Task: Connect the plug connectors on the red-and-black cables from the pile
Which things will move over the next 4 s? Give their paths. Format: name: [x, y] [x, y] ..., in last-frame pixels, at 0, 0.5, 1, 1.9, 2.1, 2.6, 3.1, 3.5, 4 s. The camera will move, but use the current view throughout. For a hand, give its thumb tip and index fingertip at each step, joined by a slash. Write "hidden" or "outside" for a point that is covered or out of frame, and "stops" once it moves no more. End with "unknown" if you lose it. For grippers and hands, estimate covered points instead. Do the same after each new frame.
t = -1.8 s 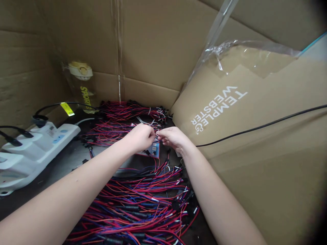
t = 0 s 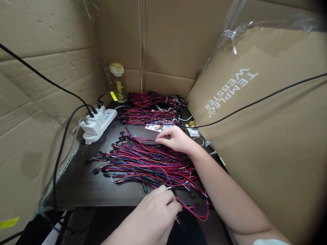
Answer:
red, black and blue cable harness with plug connectors: [155, 141] [152, 138] [130, 133] [219, 23] [160, 118] [163, 128] [157, 137] stops
looped red, black and blue cable harness: [195, 214] [193, 181] [189, 181] [189, 181] [189, 181] [189, 181] hidden hidden hidden
left hand: [173, 214]/[180, 214] [178, 187]/[183, 185] [169, 195]/[168, 173] [155, 183]/[162, 168] [142, 140]/[143, 136] [149, 106]/[150, 112] [148, 118]/[153, 124] [139, 112]/[147, 116] [136, 111]/[145, 115]
right hand: [156, 140]/[156, 143] [172, 150]/[167, 146] [124, 133]/[127, 131] unknown

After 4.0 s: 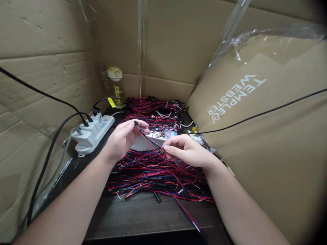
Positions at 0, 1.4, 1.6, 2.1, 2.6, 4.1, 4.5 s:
red, black and blue cable harness with plug connectors: [162, 149] [154, 148] [153, 154] [171, 154] [167, 149] [159, 146] [160, 147]
left hand: [137, 121]/[148, 126] [88, 102]/[112, 106] [119, 109]/[132, 114] [165, 154]/[170, 150] [164, 149]/[164, 150] [145, 140]/[145, 139] [147, 142]/[151, 141]
right hand: [161, 150]/[168, 157] [170, 168]/[167, 164] [171, 153]/[171, 154] [163, 142]/[162, 146] [167, 149]/[162, 141] [164, 149]/[163, 150] [163, 152]/[163, 157]

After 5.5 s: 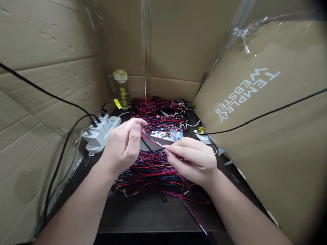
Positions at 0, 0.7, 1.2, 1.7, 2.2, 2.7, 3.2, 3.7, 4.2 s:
red, black and blue cable harness with plug connectors: [160, 146] [160, 150] [165, 149] [166, 146] [165, 147] [169, 150] [168, 152] [169, 156] [169, 151]
left hand: [140, 125]/[147, 125] [154, 136]/[155, 127] [162, 148]/[165, 129] [160, 145]/[161, 128] [161, 139]/[162, 141] [171, 149]/[168, 155] [166, 148]/[164, 152] [171, 154]/[168, 164] [169, 146]/[166, 159]
right hand: [169, 153]/[163, 151] [161, 156]/[162, 158] [168, 156]/[170, 157] [166, 157]/[171, 154] [167, 149]/[166, 147] [172, 148]/[174, 154] [172, 160]/[177, 164] [172, 161]/[177, 163] [173, 150]/[179, 156]

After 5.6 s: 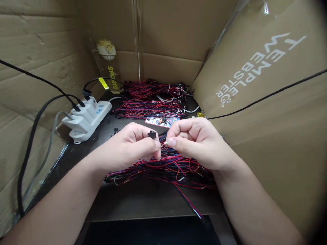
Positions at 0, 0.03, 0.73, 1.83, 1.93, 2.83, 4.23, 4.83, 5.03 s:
red, black and blue cable harness with plug connectors: [161, 144] [161, 143] [156, 139] [159, 139] [160, 139] [161, 134] [160, 131] [159, 133] [160, 134]
left hand: [161, 146]/[156, 161] [160, 145]/[156, 160] [155, 136]/[146, 147] [157, 140]/[150, 151] [158, 139]/[150, 150] [167, 134]/[160, 140] [161, 128]/[158, 135] [162, 129]/[156, 139] [163, 133]/[156, 143]
right hand: [162, 149]/[171, 147] [162, 149]/[171, 147] [158, 143]/[165, 145] [160, 145]/[167, 144] [161, 143]/[168, 144] [164, 137]/[168, 140] [166, 131]/[169, 138] [159, 138]/[162, 139] [157, 143]/[163, 140]

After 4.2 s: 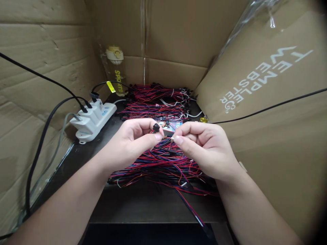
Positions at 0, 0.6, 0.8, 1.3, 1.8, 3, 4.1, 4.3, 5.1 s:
left hand: [166, 135]/[163, 141] [168, 136]/[161, 146] [168, 140]/[161, 149] [169, 151]/[158, 156] [166, 139]/[161, 151] [160, 144]/[164, 147] [158, 143]/[163, 148] [159, 140]/[162, 146] [162, 141]/[162, 146]
right hand: [171, 138]/[173, 144] [165, 144]/[167, 145] [163, 149]/[168, 146] [162, 147]/[164, 156] [168, 144]/[169, 156] [174, 146]/[172, 148] [176, 148]/[171, 148] [176, 149]/[172, 147] [175, 148]/[174, 152]

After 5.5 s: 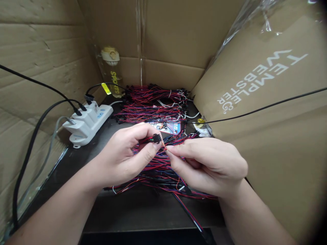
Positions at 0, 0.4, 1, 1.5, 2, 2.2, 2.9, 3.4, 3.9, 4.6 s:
left hand: [160, 145]/[159, 149] [161, 146]/[160, 153] [160, 143]/[157, 150] [161, 141]/[156, 149] [161, 140]/[157, 148] [160, 138]/[155, 147] [156, 144]/[151, 152] [157, 146]/[156, 151] [156, 146]/[155, 152] [157, 148]/[158, 154]
right hand: [171, 152]/[169, 159] [172, 155]/[171, 161] [166, 154]/[165, 159] [165, 151]/[167, 154] [169, 151]/[164, 149] [168, 148]/[162, 146] [166, 153]/[165, 153] [166, 151]/[166, 152] [167, 154]/[169, 157] [166, 153]/[167, 156]

